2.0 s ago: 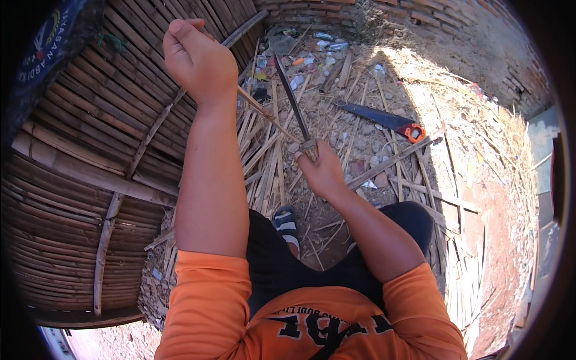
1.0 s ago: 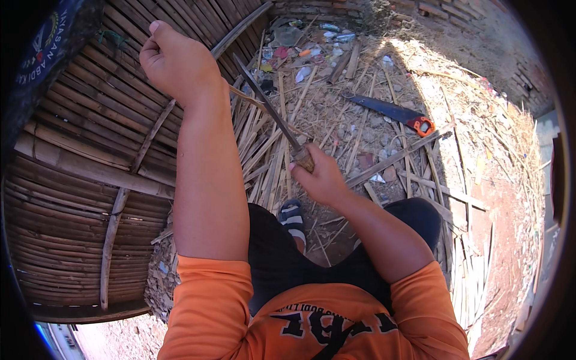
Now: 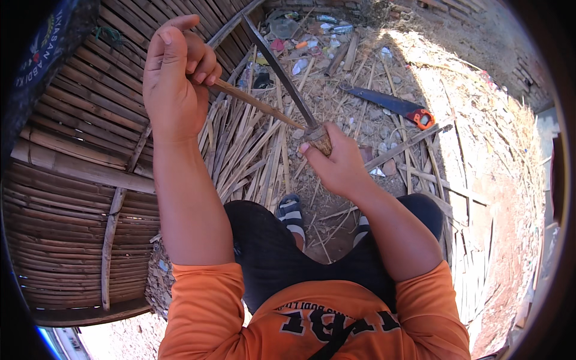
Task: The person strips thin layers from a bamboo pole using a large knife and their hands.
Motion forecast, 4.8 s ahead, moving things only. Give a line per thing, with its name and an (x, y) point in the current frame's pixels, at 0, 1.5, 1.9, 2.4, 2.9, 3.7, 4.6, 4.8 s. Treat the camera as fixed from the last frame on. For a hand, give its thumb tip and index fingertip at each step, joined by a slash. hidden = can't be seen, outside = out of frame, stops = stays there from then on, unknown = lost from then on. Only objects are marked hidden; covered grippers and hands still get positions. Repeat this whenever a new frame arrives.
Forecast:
machete with wooden handle: (289, 86) (273, 94) (274, 128) (258, 173) (250, 167) (254, 164) (275, 128) (264, 147)
long flat bamboo strip: (245, 96) (238, 101) (237, 129) (250, 186) (248, 182) (274, 130) (272, 135) (270, 137)
left hand: (161, 34)/(193, 17) (167, 39)/(179, 22) (151, 96)/(153, 71) (204, 249)/(194, 224) (193, 243)/(182, 247) (224, 241)/(214, 240) (217, 254)/(209, 257) (219, 254)/(210, 259)
right hand: (305, 147)/(315, 137) (294, 158)/(305, 148) (298, 170)/(307, 160) (294, 197)/(298, 183) (300, 190)/(301, 173) (309, 165)/(312, 150) (325, 144)/(329, 134) (315, 158)/(318, 149)

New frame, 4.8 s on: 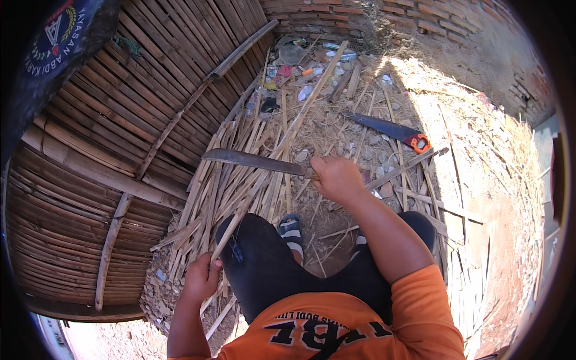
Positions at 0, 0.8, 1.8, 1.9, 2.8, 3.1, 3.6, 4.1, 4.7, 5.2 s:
machete with wooden handle: (270, 165) (275, 151) (264, 182) (291, 143) (287, 139) (272, 168) (280, 145) (295, 136) (281, 147) (294, 147)
long flat bamboo strip: (275, 157) (275, 156) (276, 151) (275, 162) (274, 163) (274, 154) (273, 160) (272, 169) (278, 157) (272, 163)
left hand: (221, 261)/(212, 265) (214, 273)/(210, 274) (212, 274)/(208, 278) (209, 273)/(205, 276) (208, 280)/(206, 282) (212, 280)/(211, 281) (212, 283)/(210, 284) (207, 292)/(200, 288) (229, 270)/(219, 265) (210, 267)/(203, 264)
right hand: (315, 178)/(318, 169) (318, 180)/(322, 168) (317, 175)/(319, 164) (333, 160)/(338, 150) (326, 170)/(329, 159) (320, 173)/(322, 163) (322, 174)/(325, 162) (342, 153)/(342, 144) (331, 166)/(334, 156) (339, 158)/(340, 152)

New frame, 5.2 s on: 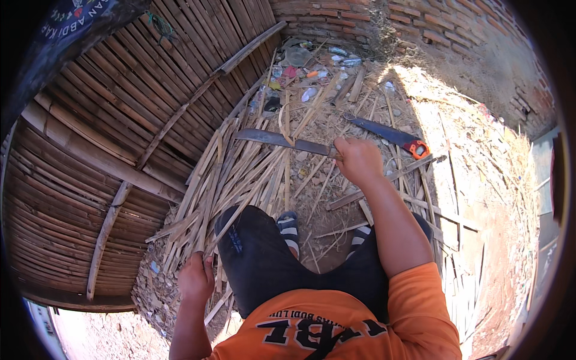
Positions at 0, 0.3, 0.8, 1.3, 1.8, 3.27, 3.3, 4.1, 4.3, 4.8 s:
machete with wooden handle: (297, 144) (270, 193) (269, 190) (274, 178) (274, 185) (303, 120) (299, 123) (272, 174) (304, 120) (297, 127)
long flat bamboo strip: (275, 160) (281, 164) (279, 169) (277, 175) (272, 183) (270, 165) (270, 164) (278, 164) (275, 158) (282, 165)
left hand: (208, 260)/(201, 257) (206, 259)/(200, 256) (198, 261)/(193, 257) (193, 265)/(189, 261) (186, 270)/(182, 266) (186, 268)/(179, 260) (188, 267)/(180, 259) (196, 262)/(191, 255) (197, 259)/(192, 253) (207, 253)/(200, 248)
right hand: (340, 157)/(341, 152) (316, 180)/(315, 174) (313, 183)/(314, 175) (317, 176)/(318, 169) (319, 177)/(318, 168) (342, 155)/(345, 149) (337, 160)/(340, 154) (321, 180)/(322, 165) (338, 160)/(343, 146) (332, 163)/(337, 153)

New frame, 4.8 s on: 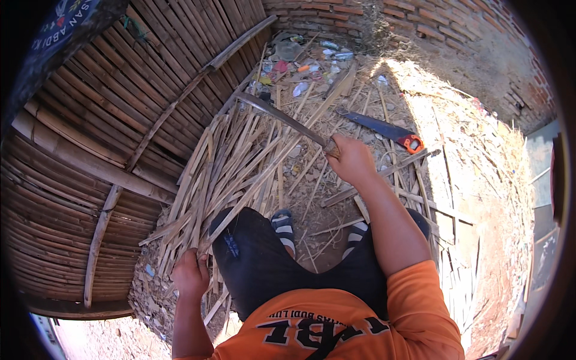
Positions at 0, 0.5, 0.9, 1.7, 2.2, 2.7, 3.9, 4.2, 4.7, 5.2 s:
machete with wooden handle: (292, 123) (292, 119) (290, 120) (281, 151) (308, 114) (282, 163) (414, 103) (436, 123) (430, 130) (413, 133)
long flat bamboo strip: (276, 162) (268, 154) (265, 150) (268, 156) (273, 164) (271, 161) (298, 163) (301, 162) (259, 151) (224, 146)
left hand: (202, 256)/(195, 250) (192, 260)/(187, 254) (195, 258)/(189, 252) (182, 262)/(176, 254) (179, 267)/(174, 261) (179, 266)/(173, 260) (194, 241)/(186, 232) (187, 219)/(166, 200) (84, 211)/(102, 177) (52, 197)/(68, 179)
right hand: (328, 160)/(333, 150) (331, 158)/(336, 147) (326, 161)/(329, 152) (328, 164)/(330, 154) (340, 153)/(343, 142) (332, 165)/(332, 155) (382, 111)/(386, 113) (408, 114)/(409, 119) (408, 119)/(410, 124) (395, 126)/(394, 131)

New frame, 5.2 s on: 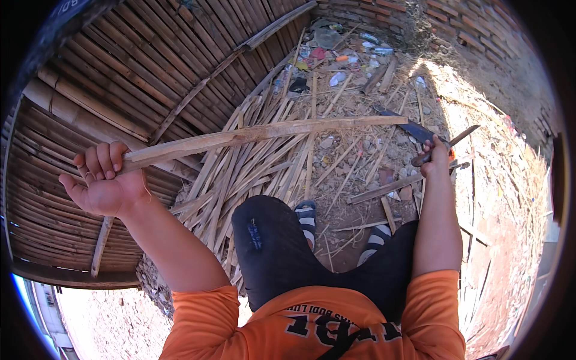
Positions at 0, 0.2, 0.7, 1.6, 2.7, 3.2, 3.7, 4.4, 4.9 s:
machete with wooden handle: (450, 143) (419, 114) (310, 105) (330, 132) (309, 128) (313, 133) (292, 131) (327, 132) (287, 129)
long flat bamboo strip: (261, 132) (257, 124) (291, 99) (312, 102) (283, 110) (267, 117) (268, 114) (294, 114) (273, 119)
left hand: (64, 176)/(82, 157) (97, 130)/(127, 119) (171, 45)/(207, 43) (203, 34)/(237, 35) (156, 88)/(184, 77) (150, 98)/(164, 93) (139, 90)/(163, 82) (134, 116)/(163, 97) (126, 119)/(152, 102)
right hand: (432, 132)/(432, 137) (402, 127)/(403, 134) (321, 163)/(334, 152) (327, 168)/(338, 162) (310, 162)/(320, 155) (310, 170)/(320, 161) (299, 163)/(306, 155) (331, 169)/(338, 159) (313, 171)/(319, 159)

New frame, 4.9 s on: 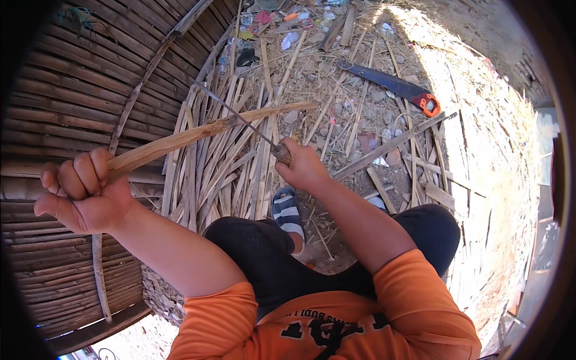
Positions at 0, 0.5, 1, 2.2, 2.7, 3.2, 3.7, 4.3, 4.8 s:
machete with wooden handle: (241, 119) (285, 118) (263, 119) (290, 120) (281, 126) (280, 138) (272, 130) (289, 136) (291, 132)
long flat bamboo strip: (207, 130) (210, 124) (205, 129) (211, 126) (204, 148) (199, 150) (196, 146) (202, 144) (199, 141)
left hand: (41, 221)/(51, 185) (39, 202)/(55, 169) (38, 190)/(61, 156) (42, 179)/(69, 143) (19, 239)/(30, 212) (27, 195)/(42, 170) (30, 196)/(46, 176) (29, 195)/(47, 171) (30, 190)/(52, 163)
right hand: (284, 162)/(288, 145) (294, 155)/(300, 143) (290, 161)/(295, 148) (304, 156)/(310, 147) (300, 163)/(306, 151) (303, 173)/(308, 162) (297, 171)/(302, 160) (304, 169)/(310, 161) (307, 170)/(313, 162)

